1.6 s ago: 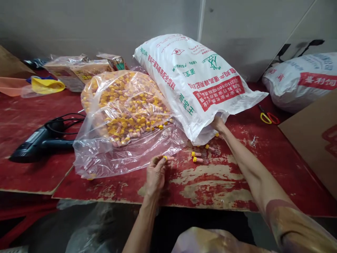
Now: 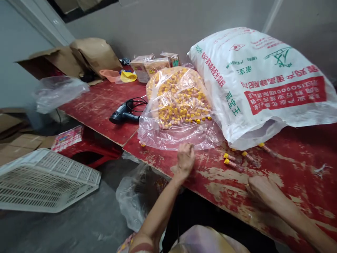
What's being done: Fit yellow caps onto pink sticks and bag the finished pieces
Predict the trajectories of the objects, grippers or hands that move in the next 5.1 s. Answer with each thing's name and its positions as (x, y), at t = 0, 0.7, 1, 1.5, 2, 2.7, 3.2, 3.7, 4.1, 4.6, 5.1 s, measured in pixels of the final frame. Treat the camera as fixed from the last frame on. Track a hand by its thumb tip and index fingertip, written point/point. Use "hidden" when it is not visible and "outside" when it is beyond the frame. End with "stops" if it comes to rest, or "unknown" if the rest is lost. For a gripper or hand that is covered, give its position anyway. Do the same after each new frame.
pink stick with yellow cap: hidden hidden hidden (221, 164) (233, 179) (236, 180) (216, 165) stops
pink stick with yellow cap: hidden hidden hidden hidden hidden hidden hidden (205, 157) (205, 163) (211, 170) (224, 183)
clear plastic tube: hidden hidden hidden (251, 162) (235, 182) hidden hidden hidden hidden hidden hidden
clear plastic tube: hidden hidden hidden hidden hidden hidden hidden hidden (231, 185) (222, 180) (230, 187)
left hand: (190, 148)/(194, 149) (169, 124)/(168, 125) (173, 128)/(171, 126) (218, 169)/(215, 163) (226, 180)/(227, 172) (169, 135)/(172, 132) (174, 127)/(173, 125) (207, 157)/(203, 152) (207, 163)/(202, 159) (211, 172)/(208, 165) (222, 183)/(227, 179)
right hand: (247, 184)/(254, 193) (264, 138)/(260, 137) unknown

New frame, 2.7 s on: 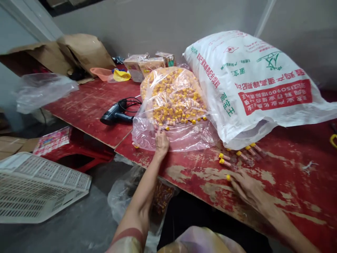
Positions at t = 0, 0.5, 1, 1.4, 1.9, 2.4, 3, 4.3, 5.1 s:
pink stick with yellow cap: (231, 179) (212, 153) stops
pink stick with yellow cap: hidden hidden (200, 157) (201, 162) (206, 170) (220, 181) hidden (242, 166) (242, 166)
clear plastic tube: hidden hidden hidden (226, 183) (218, 179) (225, 185) hidden hidden hidden
left hand: (164, 135)/(167, 132) (168, 127)/(168, 124) (202, 156)/(199, 152) (202, 162)/(197, 158) (207, 171)/(203, 165) (218, 182)/(222, 178) (214, 165)/(219, 164) (190, 125)/(192, 124) (219, 182)/(223, 175)
right hand: (233, 180)/(227, 178) (241, 144)/(237, 142) (244, 126)/(250, 123) (224, 185)/(229, 181) (223, 182)/(220, 174) (220, 185)/(216, 180) (245, 180)/(246, 184) (252, 135)/(257, 131) (225, 182)/(222, 177)

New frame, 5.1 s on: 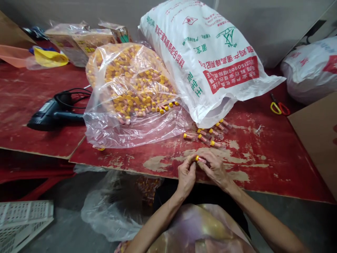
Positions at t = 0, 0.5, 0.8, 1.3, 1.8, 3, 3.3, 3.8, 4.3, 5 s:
pink stick with yellow cap: (201, 160) (204, 155) (205, 152) stops
pink stick with yellow cap: hidden hidden hidden hidden (176, 140) (181, 144) (193, 151) (194, 156) (199, 162) hidden
clear plastic tube: hidden hidden hidden hidden hidden hidden (206, 152) (219, 151) (206, 162) hidden
left hand: (196, 163)/(199, 156) (181, 147)/(185, 143) (167, 122)/(168, 120) (159, 111)/(160, 111) (175, 144)/(174, 143) (179, 148)/(176, 145) (189, 154)/(188, 150) (191, 159)/(188, 155) (196, 163)/(195, 160) (185, 157)/(189, 154)
right hand: (201, 161)/(198, 158) (207, 162)/(201, 159) (209, 156)/(205, 151) (218, 109)/(216, 107) (216, 102)/(218, 98) (213, 116)/(213, 112) (209, 155)/(203, 150) (215, 150)/(214, 145) (202, 165)/(201, 161) (204, 164)/(200, 164)

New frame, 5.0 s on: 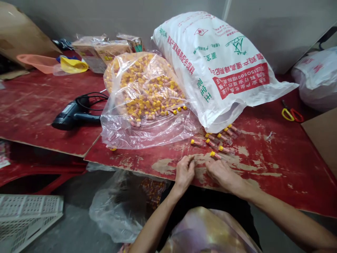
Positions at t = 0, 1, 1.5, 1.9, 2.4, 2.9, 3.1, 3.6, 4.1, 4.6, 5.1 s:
pink stick with yellow cap: (215, 155) (215, 155) (215, 155) (215, 155) (215, 155) (215, 155) (215, 155) (215, 155) (215, 155) (215, 154) (193, 150)
pink stick with yellow cap: hidden hidden (176, 127) (202, 163) (202, 150) (208, 161) (206, 164) hidden hidden hidden hidden
bunch of yellow-capped tubes: hidden hidden hidden hidden hidden hidden hidden hidden hidden (196, 168) (191, 159)
left hand: (193, 159)/(197, 156) (176, 115)/(179, 114) (180, 127)/(177, 125) (203, 165)/(202, 158) (202, 152)/(199, 147) (207, 164)/(207, 157) (205, 169)/(209, 160) (194, 158)/(197, 150) (199, 149)/(200, 140) (204, 162)/(200, 159) (199, 161)/(197, 156)
right hand: (212, 168)/(208, 167) (226, 131)/(223, 128) (214, 100)/(213, 102) unknown

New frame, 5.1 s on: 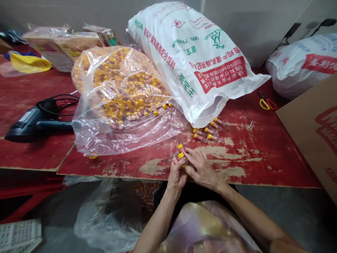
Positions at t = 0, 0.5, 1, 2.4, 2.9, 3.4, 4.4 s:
bunch of yellow-capped tubes: (180, 157) (182, 157) (181, 159) (129, 215) hidden hidden hidden
left hand: (188, 158)/(186, 153) (183, 161)/(184, 154) (181, 160)/(182, 153) (131, 210)/(131, 209) unknown
right hand: (190, 163)/(185, 150) (195, 145)/(197, 138) (211, 138)/(208, 130) (118, 216)/(124, 214) unknown

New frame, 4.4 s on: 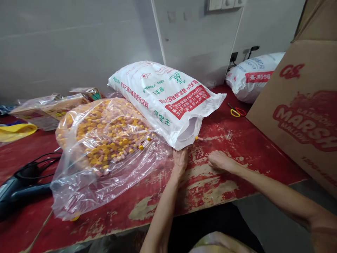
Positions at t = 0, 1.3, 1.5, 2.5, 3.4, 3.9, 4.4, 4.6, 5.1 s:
pink stick with yellow cap: hidden hidden hidden hidden (144, 152) (147, 151) (148, 151) (148, 150) (153, 164)
bunch of yellow-capped tubes: hidden (171, 194) (163, 198) hidden hidden hidden hidden hidden hidden
pink stick with yellow cap: (199, 138) (184, 172) (181, 177) hidden hidden hidden hidden hidden hidden
left hand: (187, 150)/(189, 148) (165, 189)/(172, 182) (156, 195)/(163, 189) outside (144, 152)/(145, 150) (147, 152)/(149, 151) (148, 152)/(148, 151) (147, 152)/(147, 149) (154, 163)/(152, 161)

